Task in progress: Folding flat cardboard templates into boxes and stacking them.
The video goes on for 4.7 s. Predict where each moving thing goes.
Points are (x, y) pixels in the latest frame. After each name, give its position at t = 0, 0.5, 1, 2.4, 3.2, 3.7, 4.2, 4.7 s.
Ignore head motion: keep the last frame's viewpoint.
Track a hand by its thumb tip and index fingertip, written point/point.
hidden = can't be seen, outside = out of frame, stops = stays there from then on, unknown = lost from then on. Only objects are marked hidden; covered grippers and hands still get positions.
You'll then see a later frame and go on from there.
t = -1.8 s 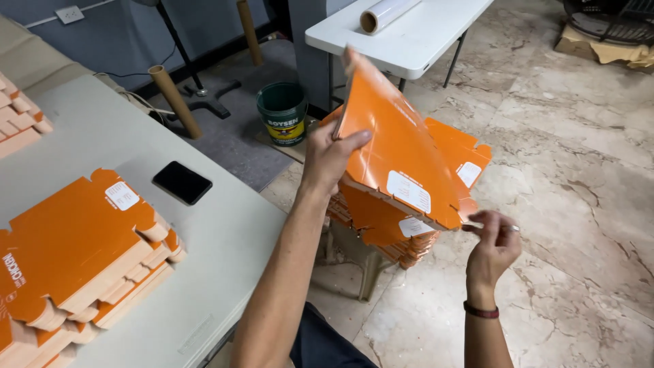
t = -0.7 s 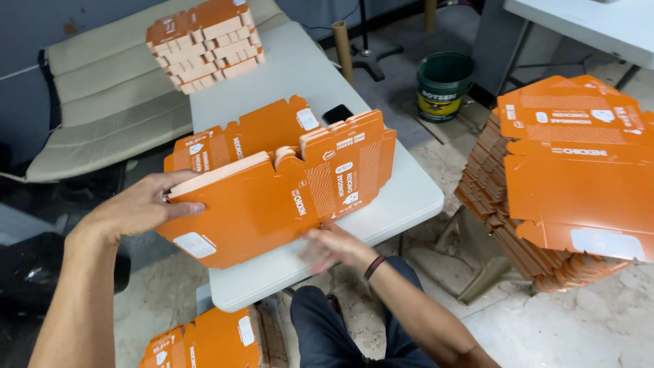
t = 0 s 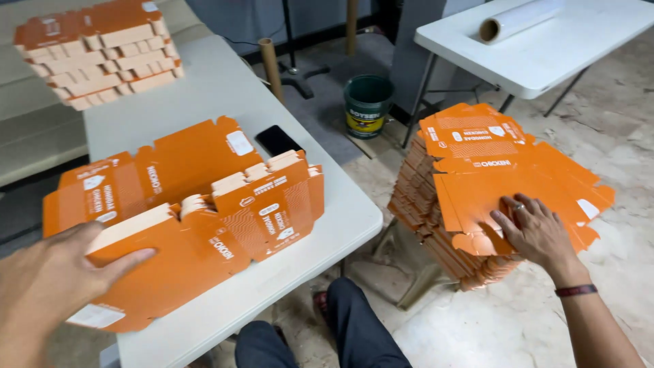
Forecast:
bundle of flat orange box templates: (204, 245) (193, 238) (188, 219) (206, 236) (210, 234) (223, 264) outside outside
single flat orange box template: (490, 176) (504, 168) (495, 174) hidden hidden hidden hidden hidden
left hand: (144, 256)/(95, 240) (139, 251)/(109, 249) (115, 309)/(131, 231) (85, 288)/(67, 271) (96, 291)/(60, 284) (153, 351)/(124, 340) outside outside
right hand: (505, 228)/(493, 210) (453, 221)/(487, 216) (434, 208)/(453, 203) (290, 178)/(287, 161) (286, 186)/(285, 176) (294, 216)/(329, 209) (332, 337)/(356, 322) (282, 312)/(296, 311)

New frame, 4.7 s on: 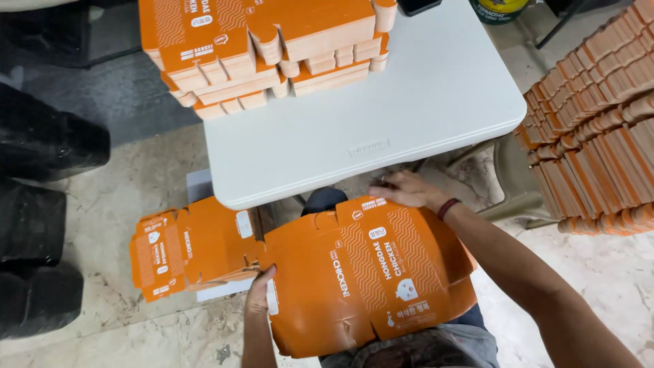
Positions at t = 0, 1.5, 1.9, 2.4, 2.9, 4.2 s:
bundle of flat orange box templates: (363, 276) (373, 299) (381, 308) (375, 301) (382, 289) (379, 290)
left hand: (275, 267)/(280, 254) (352, 233)/(344, 259) (348, 272)/(359, 261) (331, 235)/(342, 249) (318, 237)/(331, 256) (314, 252)/(329, 270)
right hand: (369, 190)/(377, 194) (347, 265)/(387, 247) (349, 283)/(377, 261) (356, 272)/(382, 253) (479, 295)/(443, 263) (463, 284)/(443, 255)

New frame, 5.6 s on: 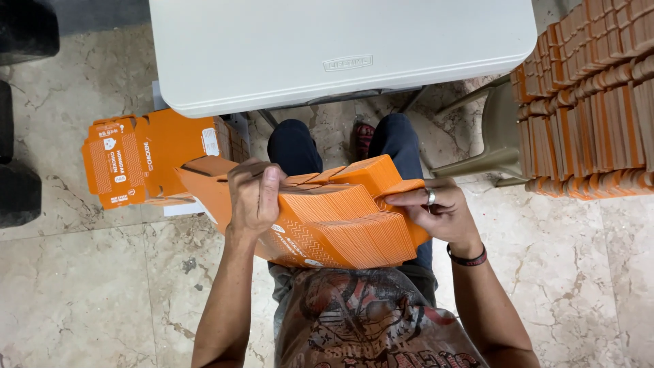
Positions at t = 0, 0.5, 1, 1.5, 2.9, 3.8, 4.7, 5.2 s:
right hand: (401, 211)/(391, 204) (398, 228)/(390, 201) (402, 210)/(386, 187) (391, 222)/(385, 188) (386, 204)/(372, 199) (372, 225)/(372, 194) (377, 229)/(367, 194) (369, 214)/(369, 192)

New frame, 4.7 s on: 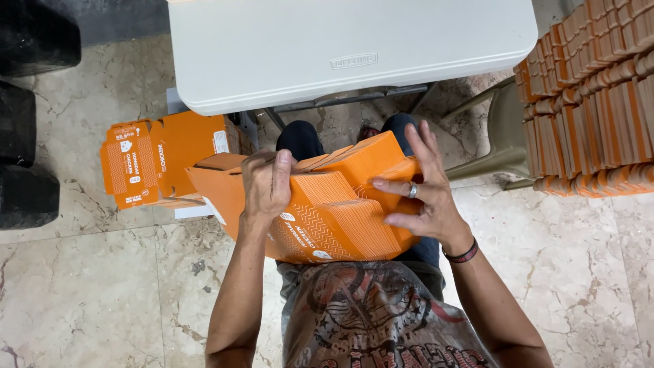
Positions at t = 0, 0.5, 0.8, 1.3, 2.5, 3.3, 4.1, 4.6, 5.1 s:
left hand: (280, 151)/(297, 173) (280, 151)/(298, 174) (285, 151)/(302, 173) (285, 151)/(296, 179) (287, 150)/(301, 176) (295, 150)/(297, 182) stops
right hand: (382, 217)/(372, 183) (374, 204)/(374, 182) (377, 194)/(362, 196) (368, 214)/(365, 190) (365, 213)/(363, 191) (371, 201)/(359, 194) (363, 203)/(361, 192) (364, 212)/(357, 192) (358, 212)/(358, 194)

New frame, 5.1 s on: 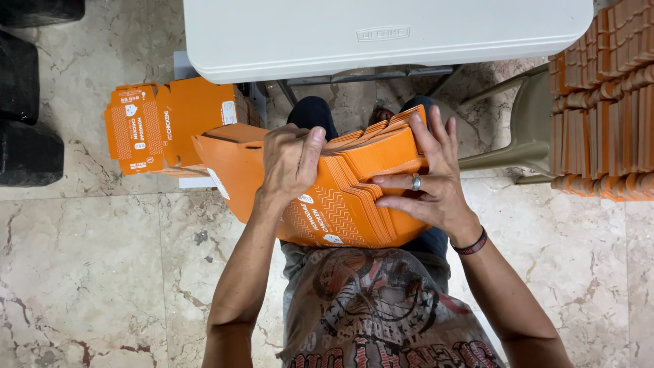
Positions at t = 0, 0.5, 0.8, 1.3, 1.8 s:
left hand: (313, 131)/(314, 163) (319, 126)/(308, 164) (323, 125)/(310, 162) (322, 127)/(311, 164) (339, 107)/(326, 139)
right hand: (374, 199)/(376, 180) (377, 187)/(363, 188) (379, 187)/(369, 188) (371, 201)/(371, 183) (380, 181)/(383, 162)

